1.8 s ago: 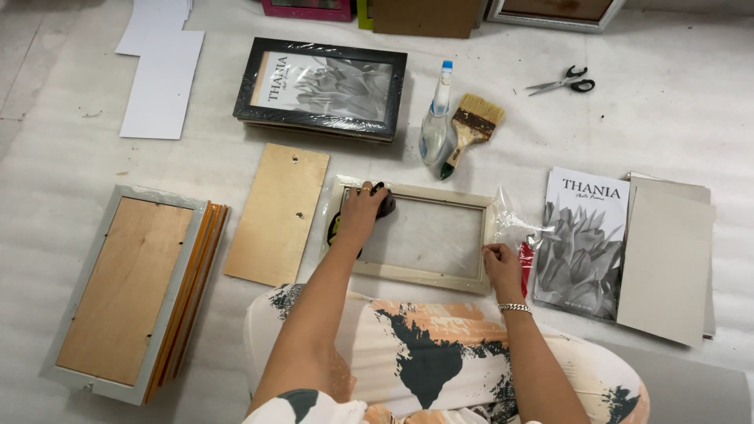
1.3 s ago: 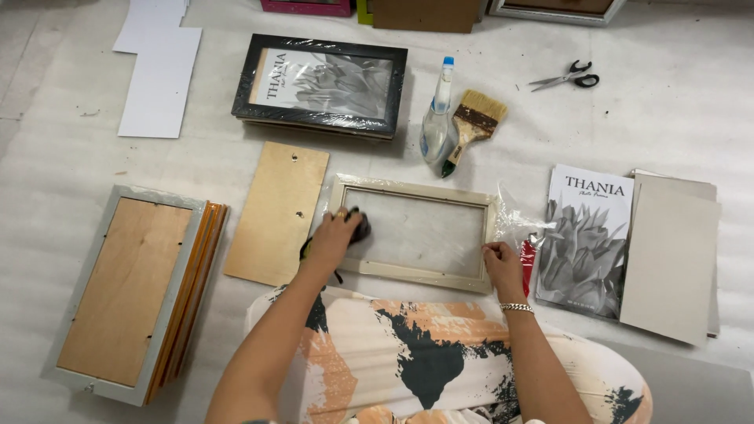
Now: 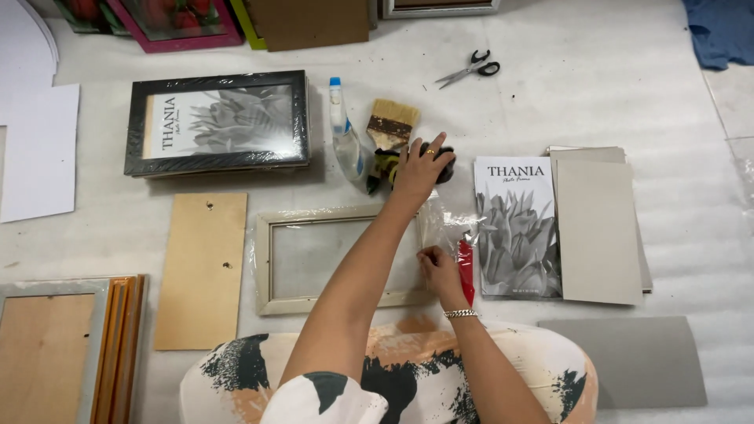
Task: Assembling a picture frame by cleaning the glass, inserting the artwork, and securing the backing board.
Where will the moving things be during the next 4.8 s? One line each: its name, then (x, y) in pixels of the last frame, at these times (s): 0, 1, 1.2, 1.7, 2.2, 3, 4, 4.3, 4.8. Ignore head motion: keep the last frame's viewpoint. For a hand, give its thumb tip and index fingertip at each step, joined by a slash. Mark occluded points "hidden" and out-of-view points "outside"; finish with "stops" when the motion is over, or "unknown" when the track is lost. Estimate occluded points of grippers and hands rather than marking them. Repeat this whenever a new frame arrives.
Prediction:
black and yellow cloth: (422, 165) (410, 177) stops
THANIA tulip print sheet: (517, 227) (517, 227) (514, 232) (501, 222) (447, 235) (327, 276) (328, 266) (349, 262) (344, 262)
left hand: (438, 169)/(449, 154) (405, 320)/(407, 296) (407, 321)/(406, 297) (410, 324)/(407, 302) (379, 308)/(373, 290) (295, 277)/(277, 274) (300, 284)/(299, 265) (315, 285)/(319, 262) (312, 276)/(304, 252)
right hand: (419, 257)/(418, 256) (478, 257)/(502, 249) (475, 256)/(492, 253) (505, 246)/(509, 236) (466, 267)/(455, 249) (387, 292)/(394, 275) (374, 283)/(379, 262) (396, 272)/(400, 254) (377, 252)/(387, 221)

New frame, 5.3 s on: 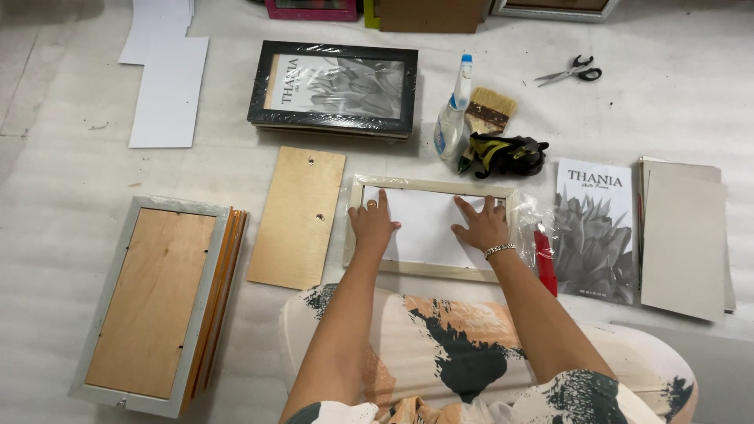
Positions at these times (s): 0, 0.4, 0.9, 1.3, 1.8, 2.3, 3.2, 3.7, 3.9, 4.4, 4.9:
red utility knife: (545, 260) (545, 260) (545, 260) (545, 260) (536, 249) (587, 227) (599, 238) (563, 240) (569, 251) (596, 249) (587, 282)
clear plastic film: (531, 221) (531, 221) (531, 221) (531, 221) (531, 221) (542, 202) (493, 226) (453, 221) (459, 226) (464, 232) (451, 244)
left hand: (398, 224)/(381, 194) (393, 210)/(392, 190) (407, 205)/(407, 186) (424, 241)/(420, 205) (533, 255)/(544, 240) (509, 243)/(495, 216) (412, 216)/(417, 190) (376, 189)/(364, 190) (387, 201)/(376, 179) (376, 240)/(370, 211) (383, 233)/(385, 210)
right hand: (454, 227)/(460, 199) (453, 222)/(461, 195) (454, 218)/(465, 194) (533, 224)/(540, 208) (540, 257)/(548, 247) (549, 241)/(568, 211) (537, 241)/(528, 223) (527, 246)/(542, 231) (533, 243)/(550, 228) (522, 239)/(528, 225) (503, 249)/(507, 225)

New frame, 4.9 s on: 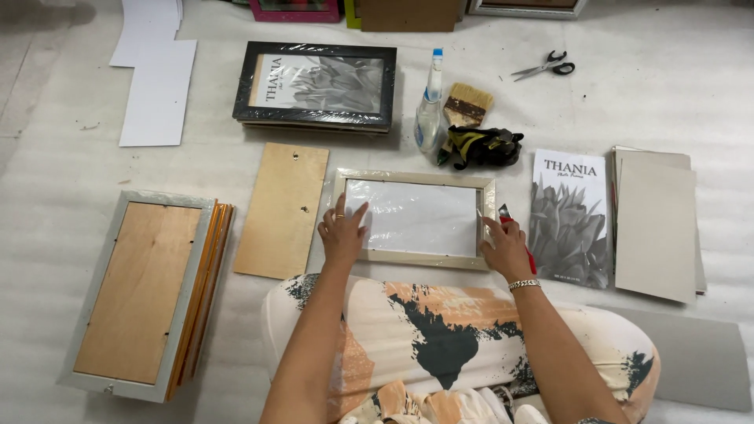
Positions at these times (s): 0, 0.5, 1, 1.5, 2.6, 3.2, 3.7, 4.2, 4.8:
light wooden backing board: (282, 211) (282, 211) (286, 210) (256, 185) (486, 234) (473, 222) (450, 221) (425, 221) (418, 220)
left hand: (363, 228)/(364, 206) (360, 223)/(347, 198) (289, 241)/(238, 223) (231, 217)/(225, 216) (353, 225)/(349, 203) (347, 228)/(348, 207) (347, 229)/(348, 207) (361, 232)/(347, 208) (354, 233)/(344, 208)
right hand: (481, 244)/(484, 220) (478, 249)/(479, 228) (497, 239)/(508, 221) (497, 236)/(505, 221) (558, 224)/(570, 215) (537, 207)/(546, 202) (513, 207)/(522, 205) (482, 208)/(492, 205) (471, 211)/(491, 201)

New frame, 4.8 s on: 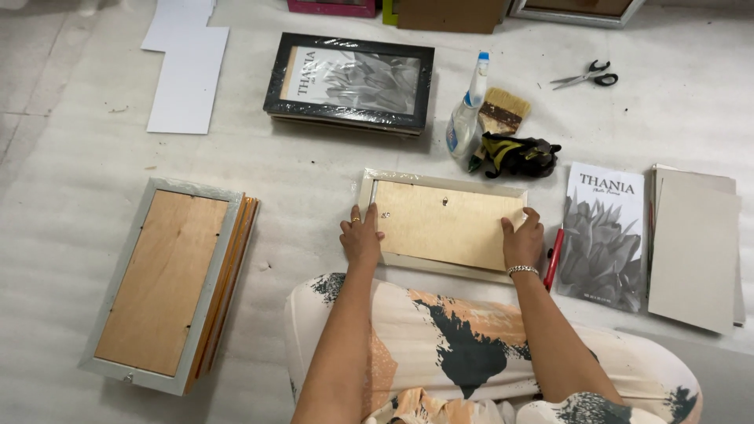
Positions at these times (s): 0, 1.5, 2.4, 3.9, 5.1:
left hand: (382, 233)/(372, 207) (379, 230)/(366, 209) (403, 241)/(364, 209) (417, 244)/(412, 212) (401, 254)/(401, 238)
right hand: (504, 219)/(526, 210) (500, 257)/(516, 246) (482, 254)/(494, 229) (462, 262)/(462, 234) (476, 264)/(483, 262)

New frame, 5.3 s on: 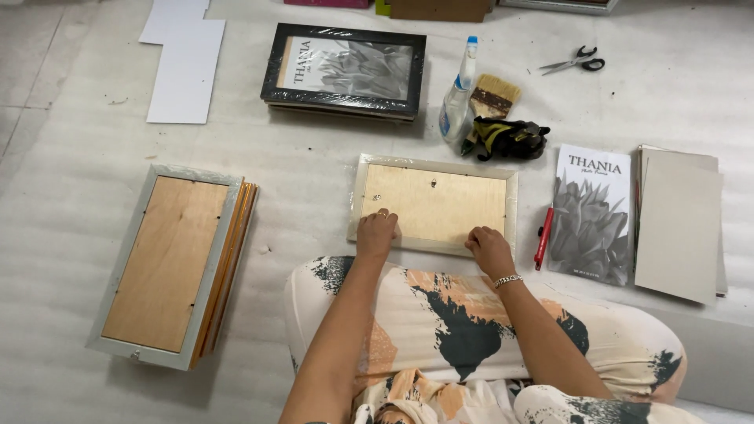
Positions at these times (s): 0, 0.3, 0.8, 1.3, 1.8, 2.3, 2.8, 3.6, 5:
black and yellow cloth: (509, 138) (509, 138) (509, 138) (509, 138) (509, 138) (509, 138) (509, 138) (509, 138) (532, 135)
wide paintbrush: (492, 101) (492, 101) (492, 101) (492, 101) (492, 101) (492, 101) (492, 101) (492, 101) (506, 88)
left hand: (395, 234)/(392, 222) (391, 222)/(392, 223) (402, 237)/(391, 216) (381, 215)/(360, 198) (381, 217)/(361, 199) (390, 219)/(380, 186) (417, 233)/(406, 198) (416, 231)/(405, 197) (371, 215)/(332, 203)
right hand: (466, 244)/(473, 242) (472, 239)/(476, 238) (499, 231)/(505, 218) (499, 230)/(504, 221) (467, 195)/(469, 181) (462, 190)/(468, 184) (406, 182)/(407, 168) (405, 186)/(397, 163) (493, 122)/(503, 110)

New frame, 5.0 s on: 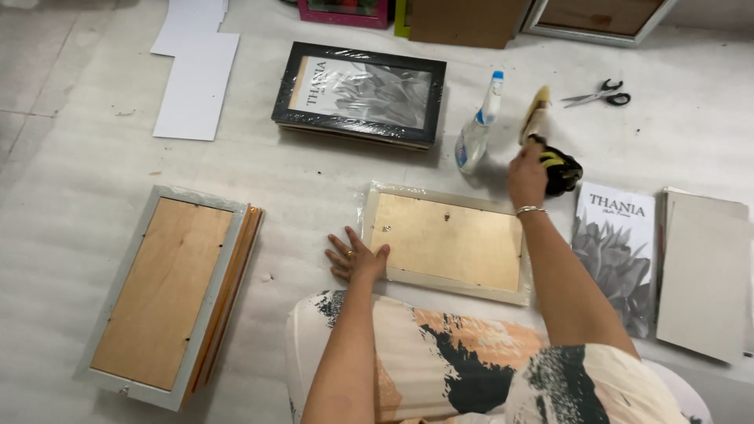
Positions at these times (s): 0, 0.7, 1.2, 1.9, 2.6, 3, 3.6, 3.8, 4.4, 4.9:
black and yellow cloth: (558, 171) (549, 205) (537, 150) stops
wide paintbrush: (535, 122) (537, 242) (577, 264) (552, 281) (542, 269) (534, 275) (496, 281) (433, 269) (392, 242) (409, 176)
right hand: (519, 157)/(530, 146) (551, 241)/(563, 237) (570, 263)/(580, 257) (538, 265)/(554, 262) (534, 252)/(553, 254) (526, 259)/(534, 254) (492, 291)/(488, 279) (430, 277)/(427, 266) (383, 234)/(392, 228) (397, 186)/(402, 178)

